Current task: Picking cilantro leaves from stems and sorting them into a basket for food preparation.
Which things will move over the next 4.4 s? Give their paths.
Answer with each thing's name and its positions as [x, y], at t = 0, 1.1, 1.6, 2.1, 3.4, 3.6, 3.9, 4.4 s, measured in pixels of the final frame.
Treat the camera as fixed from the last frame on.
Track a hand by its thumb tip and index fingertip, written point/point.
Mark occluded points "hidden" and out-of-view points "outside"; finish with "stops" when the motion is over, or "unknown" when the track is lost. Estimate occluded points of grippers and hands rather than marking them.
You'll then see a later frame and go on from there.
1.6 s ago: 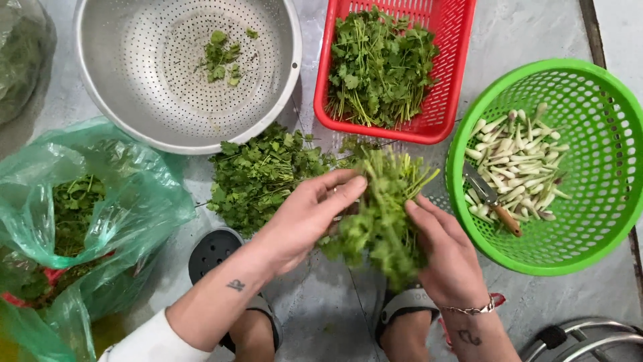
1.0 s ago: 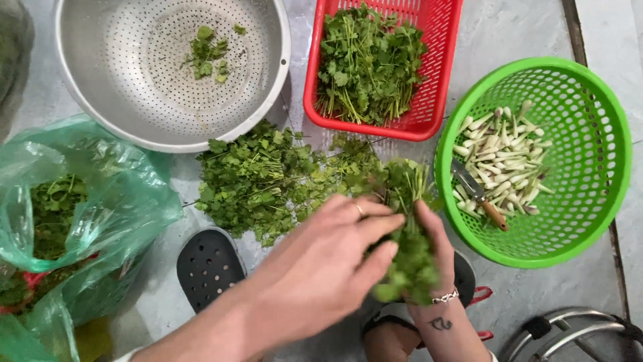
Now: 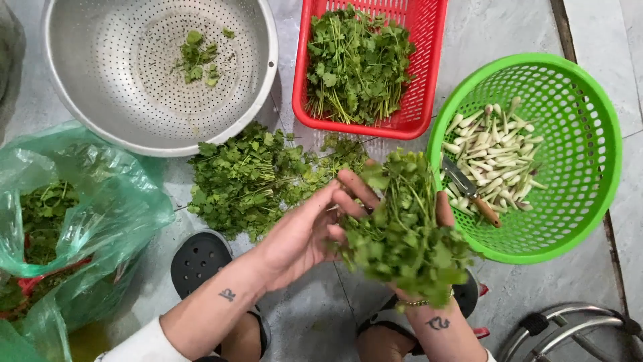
large cilantro bunch: [405, 226] [402, 224] [400, 229] [412, 231] [384, 254] stops
left hand: [332, 184]/[356, 214] [376, 219]/[364, 197] [353, 194]/[356, 198] [342, 203]/[334, 189] [354, 215]/[365, 191] [364, 223]/[355, 201] [366, 213]/[357, 188] [356, 198]/[350, 199]
right hand: [442, 191]/[367, 164] [406, 218]/[383, 210] [417, 211]/[369, 196] [431, 211]/[393, 181] [396, 227]/[346, 265] [401, 226]/[350, 256] [394, 226]/[343, 259] [396, 224]/[342, 241]

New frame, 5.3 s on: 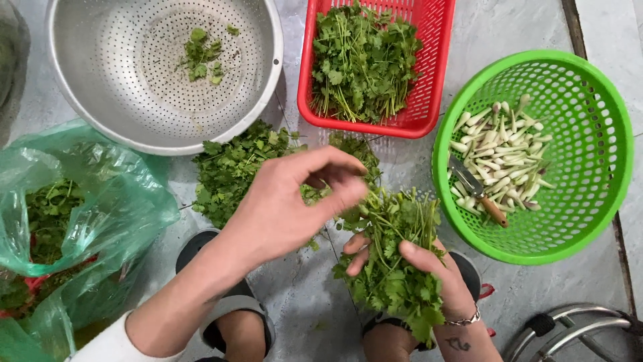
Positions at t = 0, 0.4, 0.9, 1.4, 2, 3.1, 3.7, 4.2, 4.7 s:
large cilantro bunch: [397, 256] [404, 251] [387, 235] [356, 223] [329, 170] [381, 45] [377, 54] [368, 49] hidden
left hand: [360, 196]/[364, 175] [367, 233]/[370, 221] [400, 250]/[367, 190] [362, 215]/[385, 208] [317, 126]/[371, 113] [375, 17]/[350, 10] [325, 80]/[352, 100] [306, 85]/[320, 68] [251, 180]/[254, 187]
right hand: [400, 243]/[357, 242] [419, 230]/[370, 256] [377, 255]/[379, 227] [339, 277]/[372, 181] [458, 191]/[441, 179] [438, 170]/[418, 170] [390, 186]/[376, 184] [372, 198]/[369, 185] [359, 217]/[358, 203]

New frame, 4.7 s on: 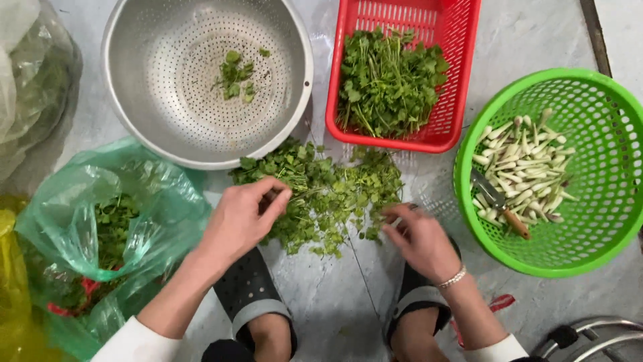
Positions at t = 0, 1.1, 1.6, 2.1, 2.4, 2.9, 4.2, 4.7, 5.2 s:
left hand: [287, 195]/[289, 201] [320, 224]/[322, 227] [318, 223]/[322, 222] [316, 227]/[319, 223] [315, 227]/[319, 225] [317, 227]/[320, 224] [309, 226]/[314, 223] [308, 222]/[311, 220] [297, 208]/[301, 205]
right hand: [384, 228]/[383, 215] [374, 200]/[375, 195] [381, 204]/[384, 196] [417, 127]/[424, 116] [374, 184]/[376, 167] [351, 186]/[359, 180] [341, 196]/[333, 183] [372, 171]/[367, 155] [391, 167]/[386, 153]

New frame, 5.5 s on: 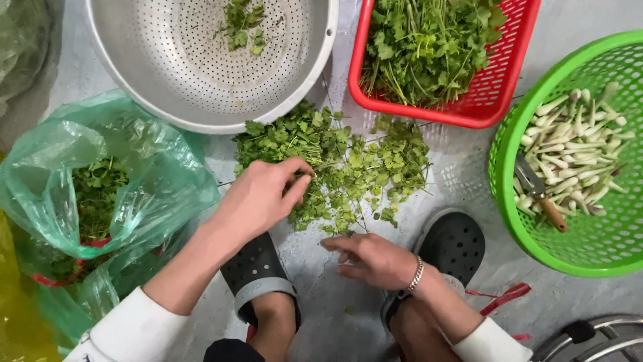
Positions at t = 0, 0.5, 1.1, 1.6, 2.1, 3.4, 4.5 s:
left hand: [305, 182]/[310, 177] [302, 184]/[307, 180] [313, 185]/[314, 182] [312, 189]/[313, 188] [308, 183]/[310, 182] [288, 183]/[282, 157] [299, 223]/[304, 208]
right hand: [339, 268]/[323, 245] [376, 204]/[372, 182] [344, 186]/[343, 176] [366, 194]/[367, 186] [408, 168]/[406, 163] [346, 199]/[342, 177] [314, 233]/[308, 226]

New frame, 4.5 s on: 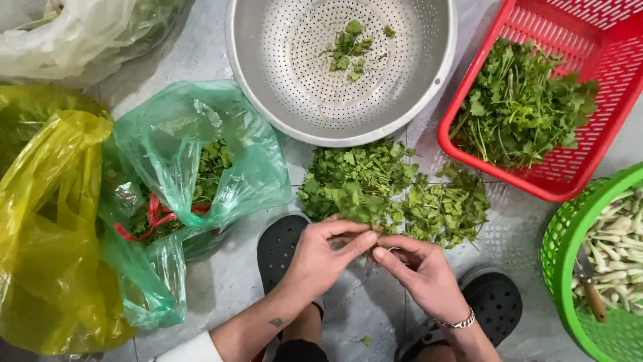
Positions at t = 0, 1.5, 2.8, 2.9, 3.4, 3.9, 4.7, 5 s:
small cilantro bunch: hidden hidden [346, 229] [346, 229] [345, 233] [349, 238] [357, 253] [374, 271]
left hand: [373, 242]/[376, 229] [320, 181]/[326, 191] [311, 220]/[331, 205] [313, 219]/[331, 205] [323, 229]/[330, 223] [318, 226]/[331, 216] [333, 261]/[332, 234] [347, 279]/[357, 256]
right hand: [376, 254]/[368, 246] [376, 226]/[374, 216] [353, 263]/[353, 211] [356, 269]/[358, 210] [356, 249]/[364, 220] [382, 266]/[387, 247] [393, 281]/[394, 267] [415, 272]/[418, 263]

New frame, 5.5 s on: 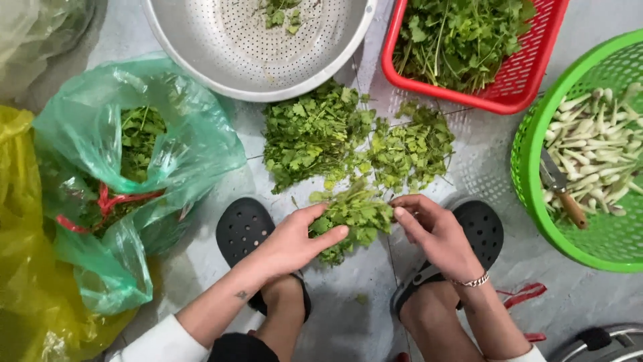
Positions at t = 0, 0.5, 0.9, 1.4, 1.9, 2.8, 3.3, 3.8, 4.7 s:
small cilantro bunch: [352, 219] [366, 211] [371, 210] [369, 213] [369, 212] [409, 207] stops
single cilantro sprig: hidden hidden hidden hidden hidden [414, 221] [422, 208] [423, 192] [433, 180]
left hand: [347, 228]/[324, 207] [368, 225]/[344, 206] [346, 229]/[347, 209] [352, 235]/[356, 224] [350, 240]/[356, 232] [348, 188]/[359, 185] [366, 170]/[362, 155] [424, 198]/[413, 188] [402, 171]/[408, 157]
right hand: [399, 210]/[391, 207] [387, 219]/[393, 210] [397, 222]/[414, 194] [397, 207]/[394, 206] [398, 212]/[392, 205] [420, 235]/[418, 225] [426, 216]/[423, 210] [429, 214]/[433, 208] [466, 206]/[469, 203]

